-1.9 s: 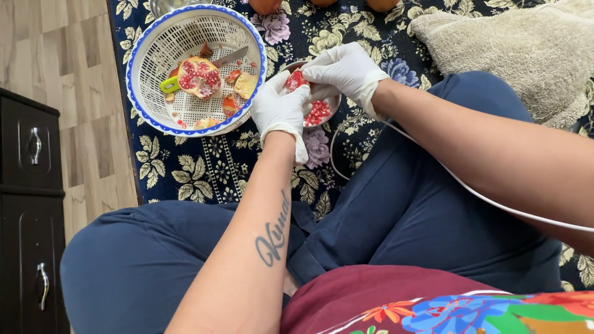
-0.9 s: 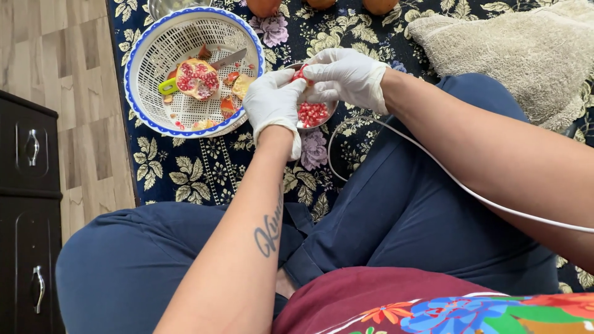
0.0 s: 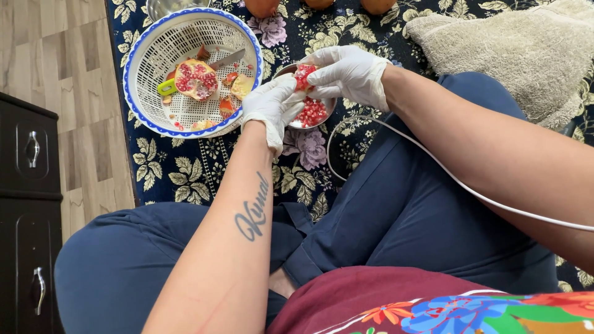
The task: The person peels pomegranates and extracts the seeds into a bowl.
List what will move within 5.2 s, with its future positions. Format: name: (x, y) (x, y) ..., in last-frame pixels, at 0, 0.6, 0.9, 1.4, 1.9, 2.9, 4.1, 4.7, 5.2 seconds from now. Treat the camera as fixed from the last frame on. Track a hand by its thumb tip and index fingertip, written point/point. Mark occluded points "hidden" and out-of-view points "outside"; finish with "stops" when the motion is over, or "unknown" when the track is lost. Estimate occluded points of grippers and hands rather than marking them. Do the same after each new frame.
left hand: (292, 82)/(293, 76) (301, 78)/(300, 77) (295, 79)/(296, 78) (300, 80)/(298, 69) (290, 75)/(288, 76) (303, 80)/(293, 82) (296, 63)/(288, 65) (271, 62)/(273, 60) (278, 66)/(272, 49)
right hand: (309, 77)/(299, 69) (308, 76)/(301, 71) (310, 78)/(300, 68) (309, 80)/(301, 71) (308, 78)/(298, 73) (306, 83)/(302, 72) (305, 71)/(298, 63) stops

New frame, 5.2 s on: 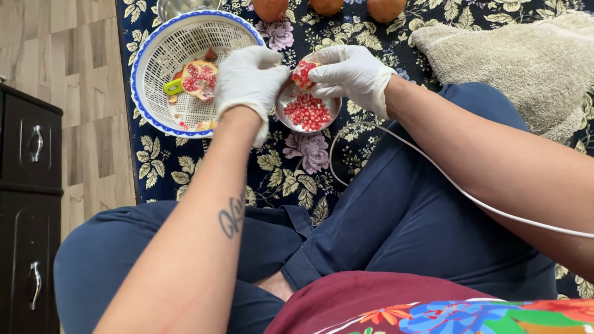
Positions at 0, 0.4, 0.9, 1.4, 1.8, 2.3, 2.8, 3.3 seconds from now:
small pomegranate chunk: (304, 74) (307, 79) (312, 68) (308, 72) (307, 74) (309, 83) (306, 85) (303, 88)
left hand: (285, 70)/(279, 53) (298, 74)/(294, 74) (225, 87)/(221, 87) (289, 67)/(291, 74) (303, 74)/(301, 76) (306, 76)/(301, 85) (302, 90)/(303, 85) (296, 82)/(295, 84)
right hand: (312, 74)/(304, 65) (312, 78)/(305, 72) (320, 65)/(314, 51) (315, 70)/(308, 67) (316, 71)/(310, 72) (312, 81)/(310, 75) (312, 88)/(310, 79) (311, 88)/(308, 78)

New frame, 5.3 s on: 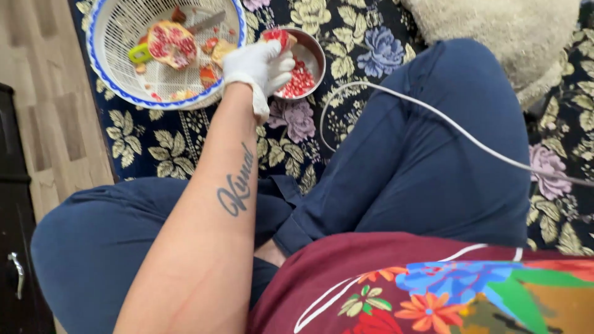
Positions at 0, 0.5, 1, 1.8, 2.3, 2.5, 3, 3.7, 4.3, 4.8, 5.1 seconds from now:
small pomegranate chunk: (277, 39) (282, 38) (275, 32) (282, 27) (286, 19) (286, 19) (285, 24) (281, 38) (282, 40) (280, 39) (279, 35)
left hand: (279, 39)/(283, 42) (285, 41)/(289, 48) (273, 36)/(275, 37) (268, 42)/(279, 38) (234, 43)/(223, 26) (194, 30)/(188, 24) (276, 23)/(274, 34) (279, 52)/(281, 42) (273, 42)/(276, 37) (271, 45)/(274, 37) (281, 41)/(278, 37)

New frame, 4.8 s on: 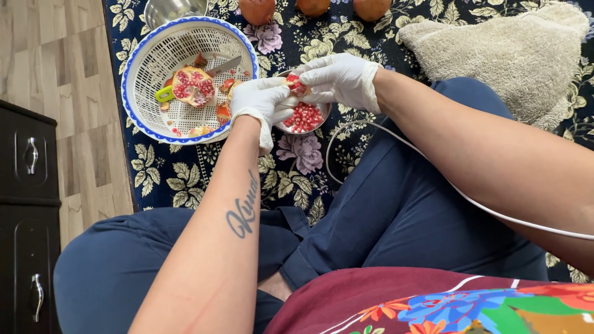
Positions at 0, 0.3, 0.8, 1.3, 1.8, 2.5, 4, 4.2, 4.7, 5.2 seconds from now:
small pomegranate chunk: (296, 84) (295, 82) (297, 89) (291, 92) (293, 87) (301, 81) (298, 82) (299, 84) (297, 91) (298, 98)
left hand: (288, 89)/(290, 82) (297, 86)/(294, 83) (292, 90)/(295, 88) (286, 95)/(289, 88) (288, 87)/(290, 86) (295, 76)/(298, 79) (295, 82)/(294, 79) (276, 74)/(286, 79) (295, 95)/(294, 85) (295, 102)/(296, 92)
right hand: (302, 79)/(295, 78) (305, 80)/(295, 70) (298, 81)/(292, 83) (302, 80)/(301, 86) (300, 83)/(293, 79) (307, 77)/(298, 76) (308, 78)/(301, 75) (311, 76)/(303, 76) (300, 85)/(299, 86) (299, 95)/(298, 94)

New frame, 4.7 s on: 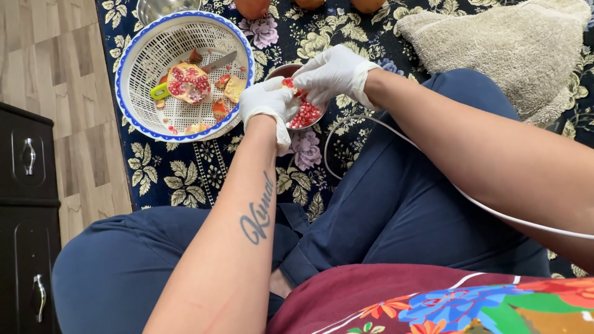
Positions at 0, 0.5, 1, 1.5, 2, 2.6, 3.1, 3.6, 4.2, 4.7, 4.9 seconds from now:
small pomegranate chunk: (294, 87) (295, 94) (293, 90) (290, 82) (293, 88) (287, 78) (298, 72) (300, 66) (297, 73) (290, 76) (289, 79)
left hand: (292, 91)/(291, 81) (292, 98)/(293, 87) (295, 92)/(293, 85) (283, 89)/(283, 76) (292, 84)/(294, 83) (276, 74)/(283, 74) (273, 69)/(278, 65) (250, 65)/(252, 60) (286, 67)/(284, 79) (290, 80)/(292, 64) (287, 78)/(293, 68)
right hand: (297, 80)/(296, 81) (296, 91)/(295, 90) (293, 91)/(291, 86) (296, 79)/(291, 83) (297, 82)/(297, 87) (295, 76)/(289, 82) (299, 70)/(293, 77) (305, 62)/(298, 70) (301, 85)/(285, 74) (302, 75)/(291, 62) (300, 73)/(292, 65)

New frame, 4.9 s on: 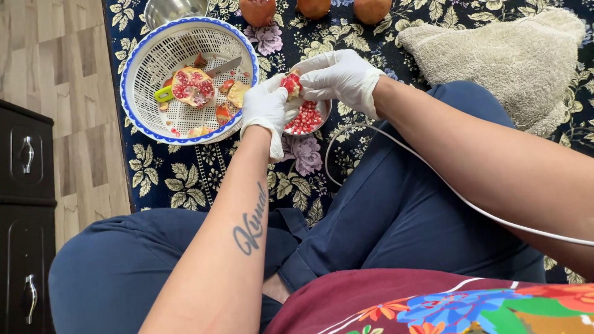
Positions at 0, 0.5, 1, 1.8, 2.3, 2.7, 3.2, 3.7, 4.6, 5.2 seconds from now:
left hand: (291, 84)/(297, 75) (284, 83)/(283, 78) (286, 85)/(286, 81) (285, 89)/(282, 81) (285, 90)/(284, 82) (289, 93)/(292, 85) (289, 97)/(289, 89) (294, 95)/(295, 89) (284, 84)/(287, 79) (274, 83)/(280, 84)
right hand: (304, 79)/(296, 72) (299, 81)/(293, 73) (300, 74)/(295, 76) (298, 80)/(295, 80) (294, 82)/(293, 82) (298, 88)/(293, 85) (298, 94)/(290, 88) (299, 93)/(292, 88) (296, 78)/(288, 69) (308, 66)/(302, 64)

